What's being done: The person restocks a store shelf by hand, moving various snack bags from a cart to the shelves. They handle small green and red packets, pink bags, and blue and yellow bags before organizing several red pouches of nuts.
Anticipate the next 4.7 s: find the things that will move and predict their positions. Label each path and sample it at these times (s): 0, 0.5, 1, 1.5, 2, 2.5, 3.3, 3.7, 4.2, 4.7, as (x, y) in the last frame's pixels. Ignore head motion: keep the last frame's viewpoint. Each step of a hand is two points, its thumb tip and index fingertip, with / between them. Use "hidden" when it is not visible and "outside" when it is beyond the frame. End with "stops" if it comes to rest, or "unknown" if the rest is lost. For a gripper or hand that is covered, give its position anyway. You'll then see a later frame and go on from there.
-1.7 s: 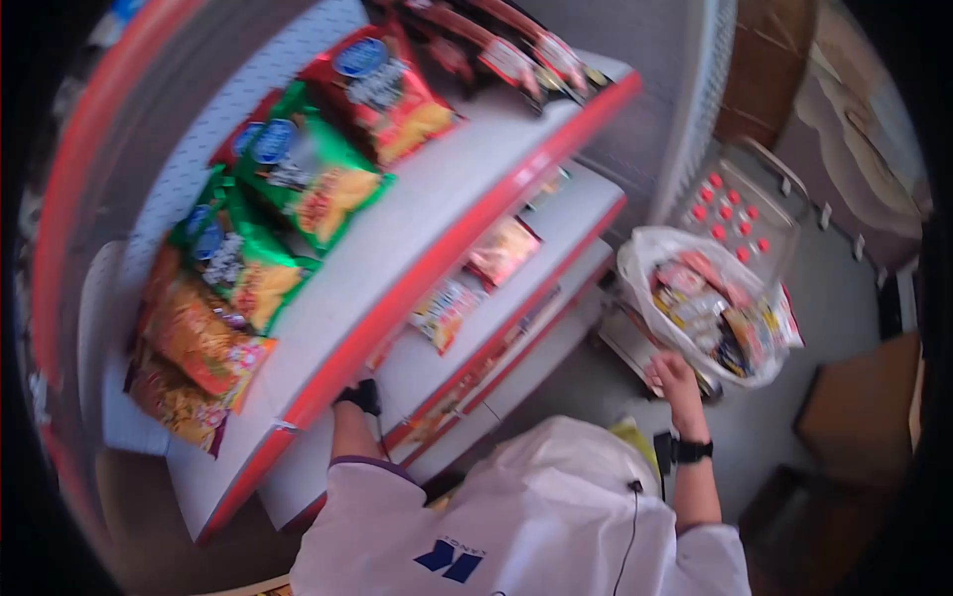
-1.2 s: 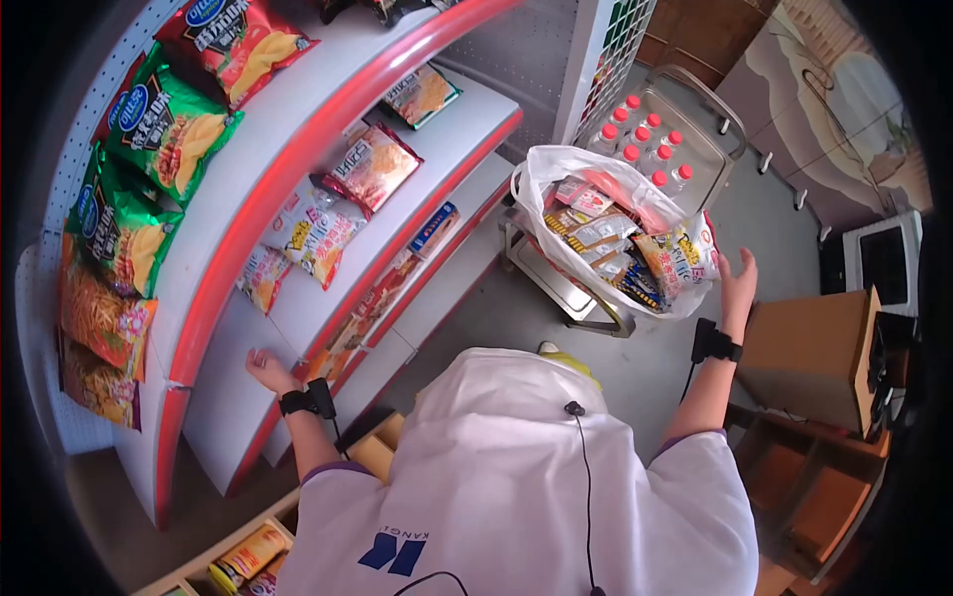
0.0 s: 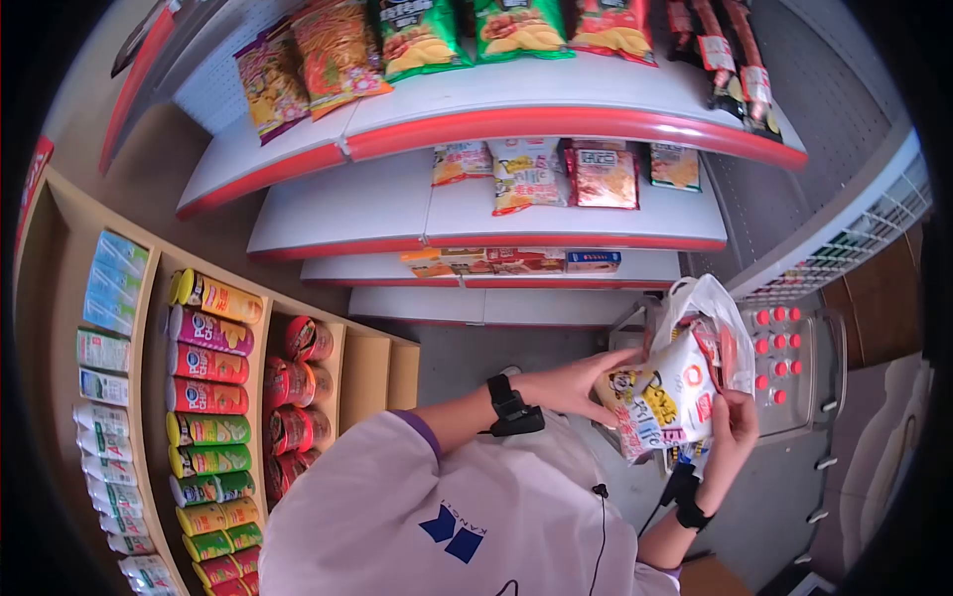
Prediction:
white puffed snack bag: (660, 396) (528, 304) (440, 190) (459, 184) stops
bunch of yellow-brown snack packets: (690, 377) (690, 377) (690, 377) (690, 377) (690, 377) (694, 375) (737, 408) (665, 422) (568, 451) (429, 457)
left hand: (612, 420)/(639, 350) (497, 326)/(505, 291) (430, 196)/(428, 193) (447, 201)/(435, 192) (429, 240)/(411, 232) (457, 332)/(449, 318) (641, 399)/(654, 371) (613, 463)/(633, 414) (513, 486)/(530, 431) (387, 484)/(374, 418)
right hand: (720, 400)/(722, 400) (597, 293)/(596, 287) (624, 338)/(626, 328) (636, 383)/(639, 377) (692, 433)/(716, 416) (672, 407)/(684, 370) (777, 439)/(773, 414) (711, 428)/(709, 403) (620, 453)/(615, 432) (468, 455)/(468, 438)

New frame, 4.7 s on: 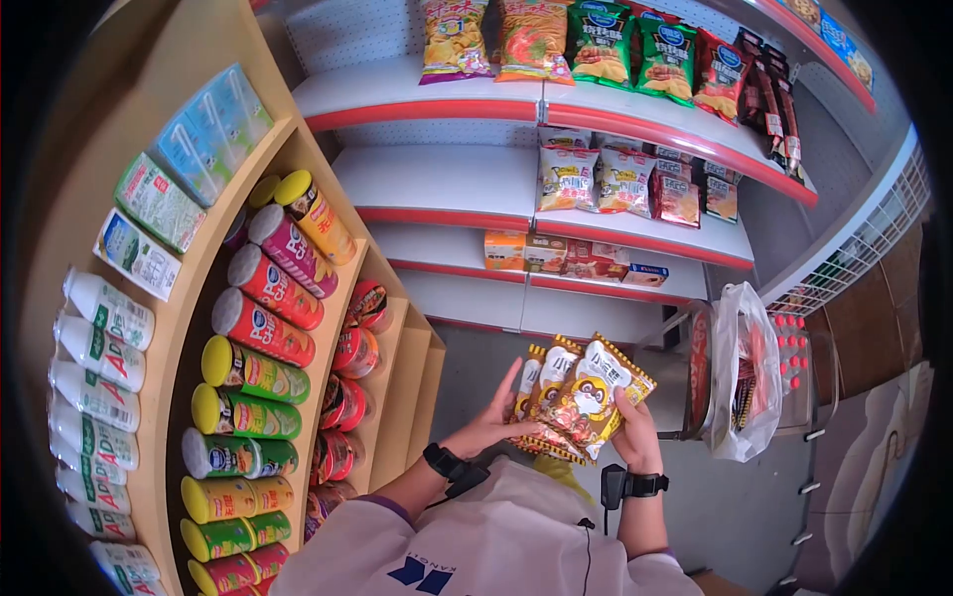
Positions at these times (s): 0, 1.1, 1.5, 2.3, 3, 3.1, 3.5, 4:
bunch of yellow-brown snack packets: (581, 398) (628, 320) (572, 245) (492, 155) (517, 175) (516, 175) (515, 164) (515, 164)
left hand: (539, 430)/(521, 362) (583, 362)/(578, 329) (529, 282)/(532, 261) (467, 162)/(473, 156) (475, 144)/(476, 146) (475, 146)/(475, 149) (487, 151)/(471, 149) (501, 157)/(481, 151)
right hand: (621, 390)/(611, 379) (648, 308)/(632, 311) (606, 241)/(591, 243) (592, 230)/(582, 230) (634, 336)/(627, 337) (633, 330)/(625, 331) (632, 325)/(624, 326) (636, 358)/(630, 357)

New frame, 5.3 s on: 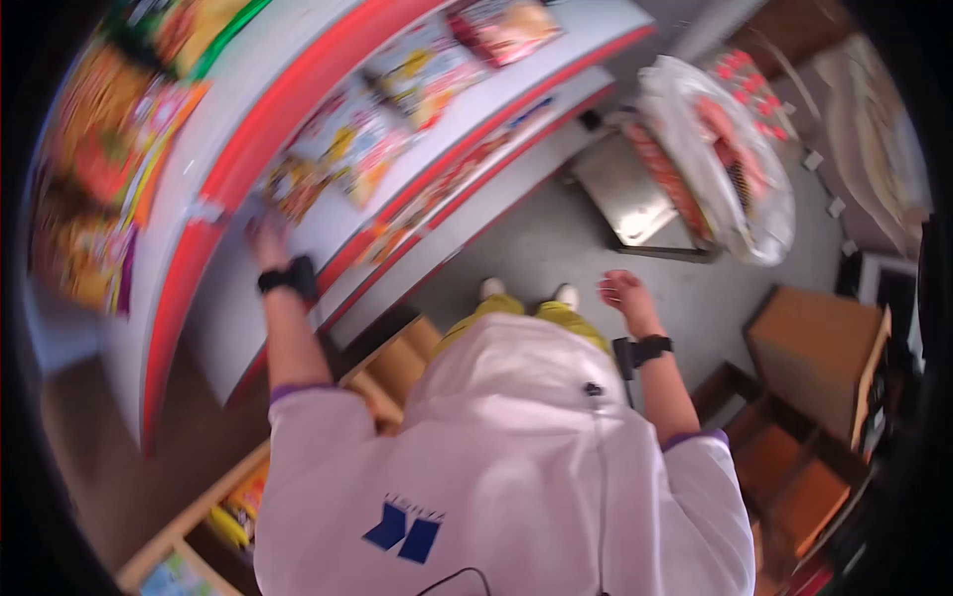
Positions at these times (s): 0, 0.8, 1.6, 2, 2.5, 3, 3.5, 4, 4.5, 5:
left hand: (265, 212)/(263, 207) (401, 361)/(390, 354) (497, 363)/(490, 355) (488, 378)/(482, 373) (448, 332)/(433, 324) (276, 239)/(262, 251) (257, 172)/(257, 177) (257, 164)/(250, 170) (266, 178)/(251, 172) (251, 191)/(250, 192)
right hand: (615, 272)/(607, 274) (730, 177)/(723, 162) (744, 234)/(748, 218) (744, 235)/(751, 211) (730, 215)/(726, 197) (698, 246)/(693, 227) (676, 284)/(678, 264) (646, 307)/(647, 288) (630, 302)/(630, 279) (630, 294)/(631, 273)

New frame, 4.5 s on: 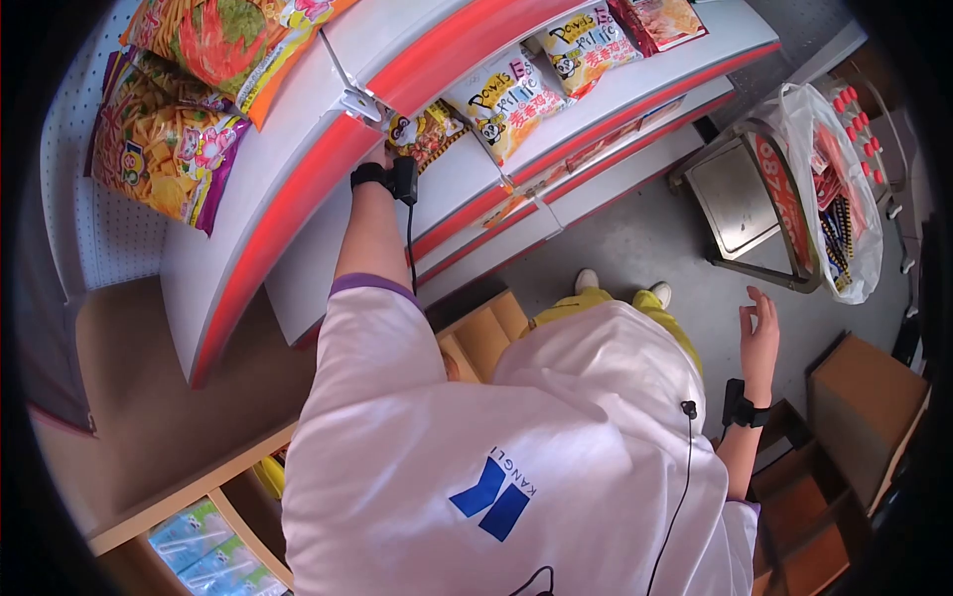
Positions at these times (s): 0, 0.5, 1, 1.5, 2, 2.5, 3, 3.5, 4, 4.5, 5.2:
bunch of pink candy bags: hidden hidden hidden hidden (868, 188) (829, 148) (835, 150) (866, 213) (837, 292) (829, 288) (793, 287)
left hand: (383, 120)/(365, 113) (372, 127)/(366, 130) (438, 279)/(423, 278) (602, 354)/(593, 345) (598, 348)/(591, 342) (596, 357)/(588, 350) (582, 378)/(574, 371) (804, 262)/(787, 228) (793, 298)/(774, 264) (788, 306)/(764, 255) (782, 318)/(747, 253)
right hand: (748, 312)/(752, 289) (748, 304)/(752, 283) (785, 297)/(785, 278) (838, 289)/(837, 272) (869, 256)/(869, 238) (816, 162)/(808, 141) (849, 154)/(844, 141) (890, 197)/(878, 189) (833, 254)/(813, 243) (817, 279)/(800, 265) (795, 271)/(785, 252)

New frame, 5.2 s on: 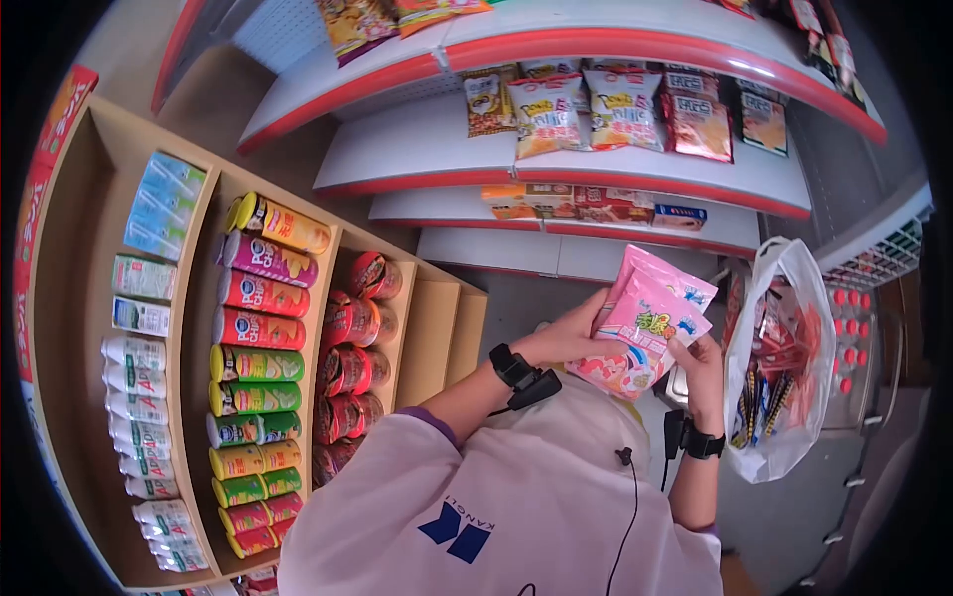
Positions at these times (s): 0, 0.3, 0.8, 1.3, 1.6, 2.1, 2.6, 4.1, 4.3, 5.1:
bunch of pink candy bags: (643, 325) (563, 281) (408, 124) (441, 110) (445, 115) (443, 101) stops
bunch of blue snack packets: (759, 407) (759, 407) (759, 407) (759, 407) (759, 407) (759, 407) (766, 401) (779, 443) (736, 419) (653, 379)
left hand: (623, 351)/(625, 288) (547, 303)/(549, 262) (402, 130)/(401, 121) (428, 98)/(432, 95) (434, 102)/(437, 101) (420, 118)/(415, 113) (413, 220)/(407, 211) (684, 314)/(701, 305) (701, 326)/(721, 350) (607, 395)/(638, 333)
right hand: (670, 342)/(671, 324) (628, 310)/(626, 292) (607, 270)/(601, 268) (587, 334)/(582, 334) (586, 340)/(582, 340) (629, 348)/(628, 347) (740, 437)/(759, 425) (820, 465)/(829, 450) (795, 427)/(803, 401) (695, 350)/(706, 318)

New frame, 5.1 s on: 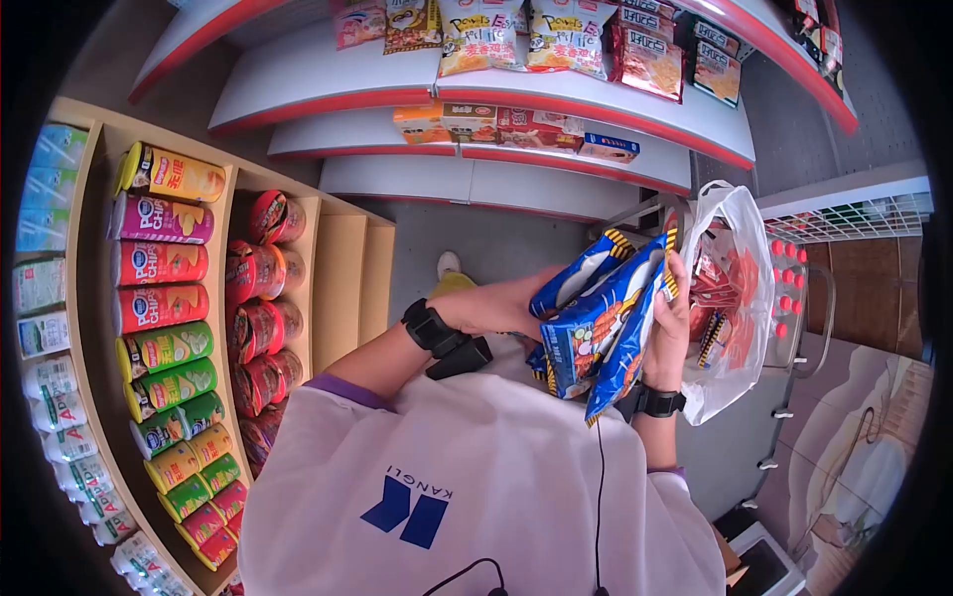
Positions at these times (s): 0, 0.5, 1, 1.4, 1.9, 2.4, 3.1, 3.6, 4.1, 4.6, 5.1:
bunch of blue snack packets: (605, 320) (609, 315) (603, 317) (607, 317) (610, 306) (587, 284) (515, 266) (506, 272) (488, 271) (474, 249) (322, 139)
left hand: (563, 343)/(589, 271) (559, 324)/(579, 258) (567, 329)/(577, 241) (579, 337)/(583, 232) (569, 307)/(588, 238) (544, 307)/(565, 241) (474, 281)/(486, 246) (460, 286)/(480, 262) (439, 274)/(455, 247) (415, 254)/(429, 223) (297, 143)/(302, 117)
right hand: (657, 293)/(663, 258) (656, 309)/(643, 287) (646, 308)/(638, 287) (643, 314)/(638, 294) (651, 305)/(641, 284) (648, 267)/(625, 249) (587, 250)/(562, 243) (587, 248)/(567, 240) (581, 261)/(562, 256) (562, 227)/(545, 224) (374, 112)/(371, 109)

